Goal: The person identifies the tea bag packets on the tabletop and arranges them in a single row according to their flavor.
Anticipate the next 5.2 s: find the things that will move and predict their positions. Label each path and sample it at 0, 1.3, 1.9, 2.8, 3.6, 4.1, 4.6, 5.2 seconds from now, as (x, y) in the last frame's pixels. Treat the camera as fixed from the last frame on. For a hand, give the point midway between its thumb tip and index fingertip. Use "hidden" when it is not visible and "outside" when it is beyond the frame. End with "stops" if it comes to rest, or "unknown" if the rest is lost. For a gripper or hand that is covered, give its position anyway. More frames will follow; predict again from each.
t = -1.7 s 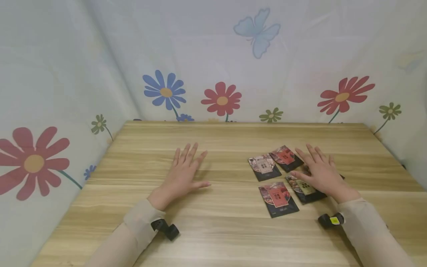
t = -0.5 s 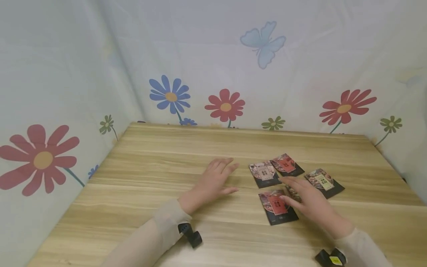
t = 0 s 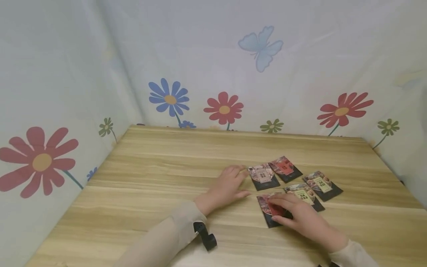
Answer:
pink-label tea packet: (264, 177) (264, 176) (257, 178) (246, 180) (235, 186) (228, 188) (221, 191) (215, 193)
left hand: (246, 180) (261, 179) (256, 180) (244, 184) (233, 189) (227, 192) (220, 195) (215, 197)

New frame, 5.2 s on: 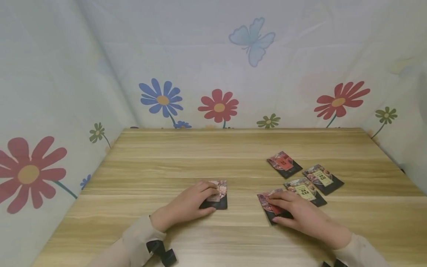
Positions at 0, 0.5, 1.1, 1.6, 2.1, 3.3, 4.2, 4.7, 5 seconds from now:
red-label tea packet: (276, 207) (274, 206) (265, 202) (257, 197) (250, 194) (241, 193) stops
right hand: (264, 208) (262, 210) (253, 205) (245, 201) (238, 199) (229, 196) (246, 183) (272, 169) (277, 167)

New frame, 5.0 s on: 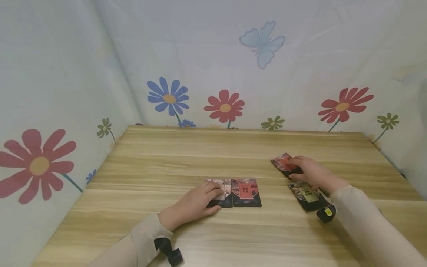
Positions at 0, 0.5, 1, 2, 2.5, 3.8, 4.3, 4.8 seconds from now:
red-label tea packet: (288, 165) (287, 166) (286, 166) (278, 170) (274, 174) (271, 186) (272, 189) (272, 191)
right hand: (282, 168) (279, 168) (276, 168) (268, 172) (264, 176) (261, 188) (262, 191) (262, 193)

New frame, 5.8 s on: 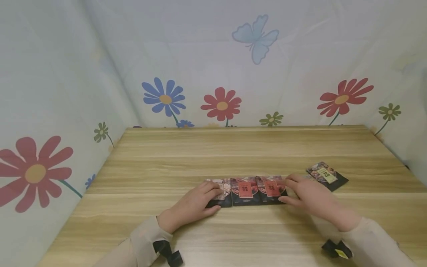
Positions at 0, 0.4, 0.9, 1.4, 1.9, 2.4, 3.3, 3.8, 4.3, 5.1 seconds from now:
yellow-label tea packet: (310, 192) (310, 192) (308, 191) (308, 191) (308, 190) (304, 189) (302, 189) stops
right hand: (274, 189) (294, 190) (298, 193) (298, 194) (295, 192) (293, 191) (287, 190) (285, 190) (285, 190) (294, 183)

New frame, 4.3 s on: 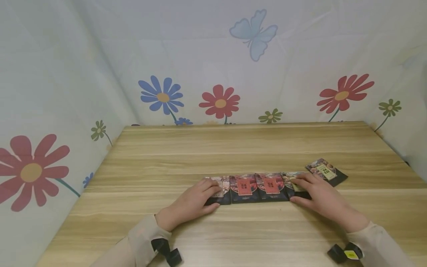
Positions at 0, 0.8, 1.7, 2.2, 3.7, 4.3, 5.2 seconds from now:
yellow-label tea packet: (326, 173) (326, 173) (326, 173) (326, 175) (326, 184) stops
right hand: (284, 187) (293, 180) (313, 173) (311, 175) (310, 181) stops

